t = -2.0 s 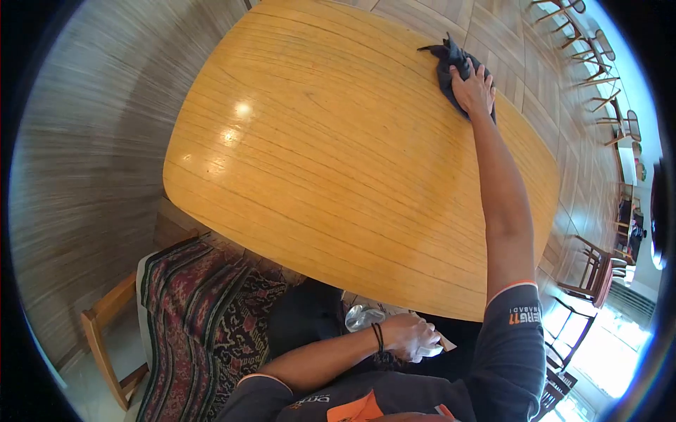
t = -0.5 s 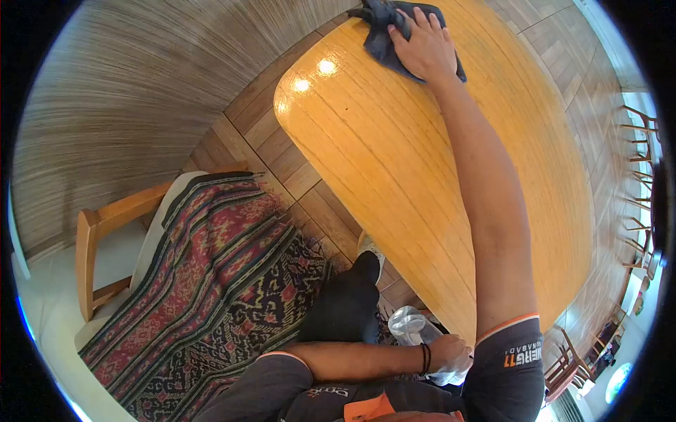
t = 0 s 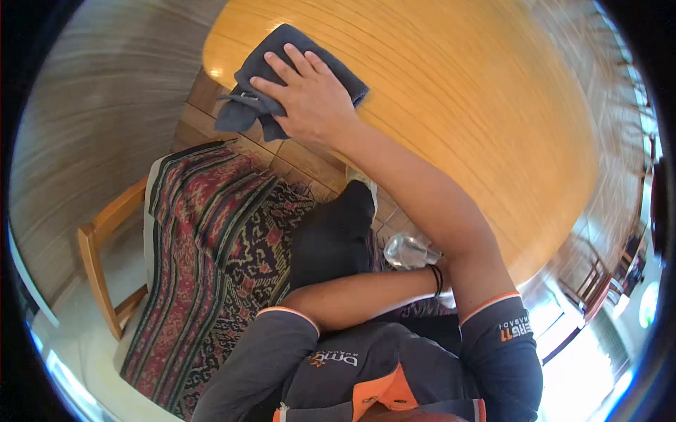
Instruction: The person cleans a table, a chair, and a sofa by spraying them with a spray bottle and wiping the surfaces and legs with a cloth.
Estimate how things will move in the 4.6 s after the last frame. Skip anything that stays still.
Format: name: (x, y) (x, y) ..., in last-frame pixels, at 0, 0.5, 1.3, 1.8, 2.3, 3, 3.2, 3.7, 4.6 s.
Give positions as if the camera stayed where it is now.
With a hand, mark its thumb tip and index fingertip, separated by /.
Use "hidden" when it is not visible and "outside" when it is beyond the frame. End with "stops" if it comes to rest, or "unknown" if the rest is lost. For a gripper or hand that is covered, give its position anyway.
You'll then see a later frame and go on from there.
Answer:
dark gray cloth: (285, 82) (452, 193) (535, 263) (582, 190) (573, 90) outside outside outside (391, 44)
clear spray bottle: (416, 256) (399, 281) (430, 272) (429, 265) (418, 266) (409, 256) (406, 258) (399, 252) (397, 259)
left hand: (471, 286)/(479, 280) (425, 317)/(428, 312) (431, 295)/(437, 285) (437, 289)/(443, 277) (451, 292)/(444, 283) (462, 281)/(459, 272) (456, 282)/(454, 272) (453, 276)/(445, 268) (445, 290)/(441, 285)
right hand: (271, 111)/(255, 79) (430, 212)/(444, 183) (532, 264)/(548, 263) (582, 191)/(592, 186) (573, 89)/(581, 81) unknown

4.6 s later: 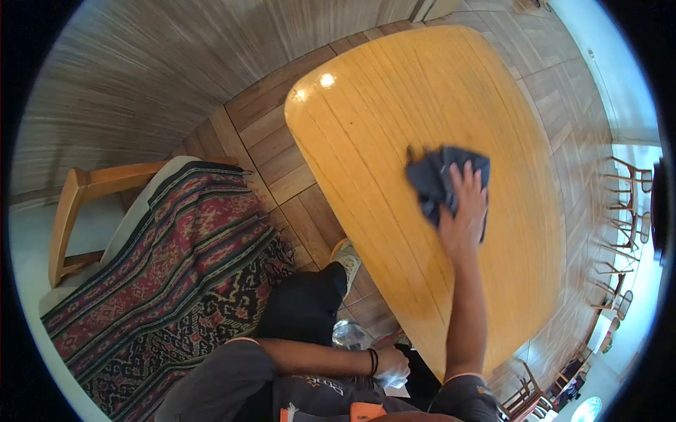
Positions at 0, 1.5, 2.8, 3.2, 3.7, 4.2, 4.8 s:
dark gray cloth: (444, 185) (515, 360) (572, 375) (519, 372) (475, 333) stops
clear spray bottle: (361, 346) outside outside (499, 405) (455, 373) (447, 379) (439, 368)
left hand: (395, 381)/(392, 376) outside/(519, 420) outside (502, 404)/(495, 403) (456, 372)/(453, 372) (450, 378)/(445, 378) (441, 366)/(434, 364)
right hand: (445, 205)/(456, 167) (519, 358)/(513, 361) (575, 374)/(569, 373) (519, 374)/(517, 367) (474, 336)/(472, 328) stops

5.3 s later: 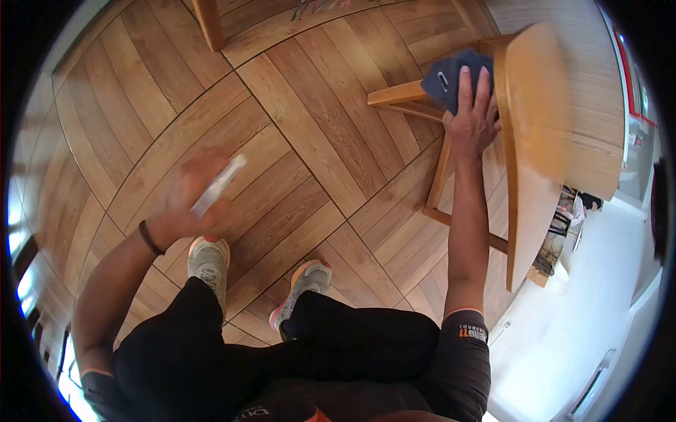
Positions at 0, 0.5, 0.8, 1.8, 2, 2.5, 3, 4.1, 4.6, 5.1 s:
dark gray cloth: (454, 80) (374, 101) (400, 92) (427, 124) (457, 113) (397, 109) (478, 174) (505, 298) (496, 289) (489, 224)
clear spray bottle: (213, 193) (172, 216) (168, 217) (186, 231) (187, 229) (178, 235) (193, 227) (229, 227) (212, 209) (213, 210)
left hand: (217, 199)/(224, 179) (174, 223)/(178, 201) (170, 223)/(174, 202) (188, 234)/(191, 213) (190, 232)/(193, 211) (180, 234)/(184, 212) (197, 228)/(202, 206) (238, 217)/(251, 193) (222, 216)/(229, 194) (215, 213)/(224, 186)
right hand: (455, 100)/(461, 70) (371, 111)/(366, 95) (406, 102)/(399, 81) (430, 124)/(435, 120) (500, 112)/(487, 95) (416, 100)/(407, 93) (526, 186)/(516, 143) (511, 316)/(526, 296) (507, 296)/(513, 297) (507, 241)/(515, 222)

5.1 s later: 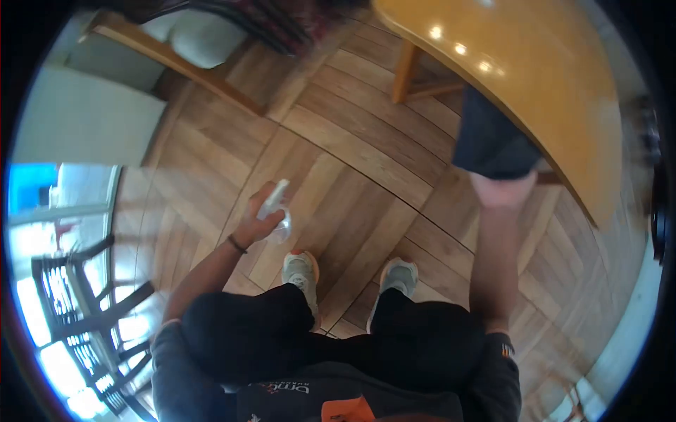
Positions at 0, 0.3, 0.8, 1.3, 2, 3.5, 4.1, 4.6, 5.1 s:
dark gray cloth: (493, 137) (560, 217) (597, 291) (553, 305) (552, 266) (517, 186) (503, 175) (537, 181) (520, 183)
clear spray bottle: (276, 211) (270, 214) (372, 198) (520, 249) (499, 250) (460, 278) (422, 294) (437, 285) (505, 284)
left hand: (277, 213)/(280, 194) (273, 210)/(277, 194) (374, 209)/(393, 192) (522, 249)/(531, 240) (505, 237)/(506, 231) (458, 281)/(466, 260) (421, 295)/(429, 279) (437, 286)/(442, 271) (500, 288)/(510, 271)
right hand: (532, 148)/(515, 118) (584, 229)/(583, 203) (607, 318)/(613, 291) (562, 319)/(568, 303) (563, 273)/(562, 258) (519, 199)/(515, 187) (503, 189)/(501, 173) (547, 187)/(551, 176) (509, 187)/(519, 178)

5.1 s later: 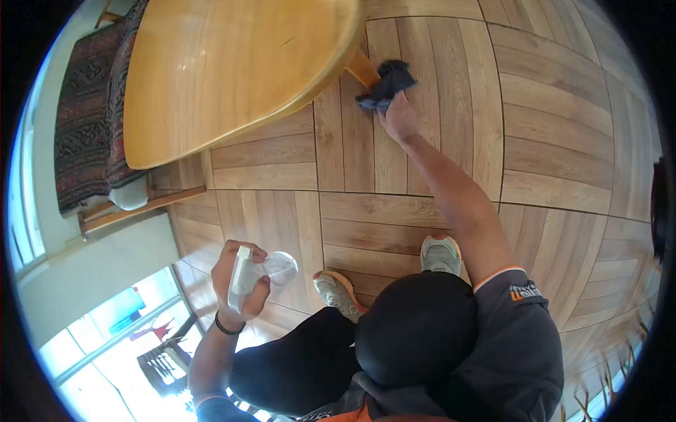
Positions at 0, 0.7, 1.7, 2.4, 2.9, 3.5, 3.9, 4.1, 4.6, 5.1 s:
dark gray cloth: (387, 85) (355, 55) (379, 77) (394, 74) (404, 94) outside (367, 11) (239, 116) (141, 160) (139, 166)
clear spray bottle: (259, 274) (263, 250) (200, 280) (186, 277) (178, 289) (183, 289) (172, 297) (166, 302) (154, 317) (152, 313)
left hand: (262, 279)/(256, 259) (254, 256)/(243, 231) (188, 289)/(170, 271) (185, 282)/(171, 264) (185, 297)/(168, 279) (186, 293)/(171, 274) (179, 303)/(163, 284) (175, 306)/(159, 292) (154, 310)/(140, 305) (160, 313)/(143, 303)
right hand: (375, 103)/(377, 82) (352, 68)/(345, 49) (345, 87)/(362, 60) (339, 67)/(340, 37) (392, 87)/(394, 69) (359, 6)/outside (350, 59)/(341, 38) (240, 139)/(206, 96) (143, 172)/(127, 164) (147, 177)/(128, 170)

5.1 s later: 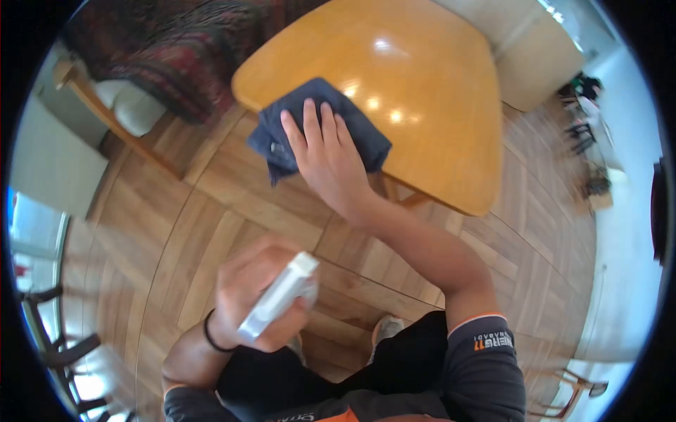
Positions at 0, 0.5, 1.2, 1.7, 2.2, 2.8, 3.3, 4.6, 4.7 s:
dark gray cloth: (317, 129) (479, 202) (567, 323) (630, 287) (632, 161) (607, 101) (540, 41) (481, 84) (480, 84)
clear spray bottle: (285, 295) (311, 274) hidden hidden hidden (593, 41) (561, 43) (490, 99) (490, 99)
left hand: (292, 299)/(308, 274) (310, 282)/(321, 256) unknown
right hand: (306, 143)/(294, 115) (482, 208)/(482, 200) (578, 305)/(566, 304) (636, 272)/(629, 270) (634, 154)/(628, 151) (606, 94)/(600, 94) (538, 37)/(534, 39) (483, 82)/(477, 83) (481, 81)/(476, 82)

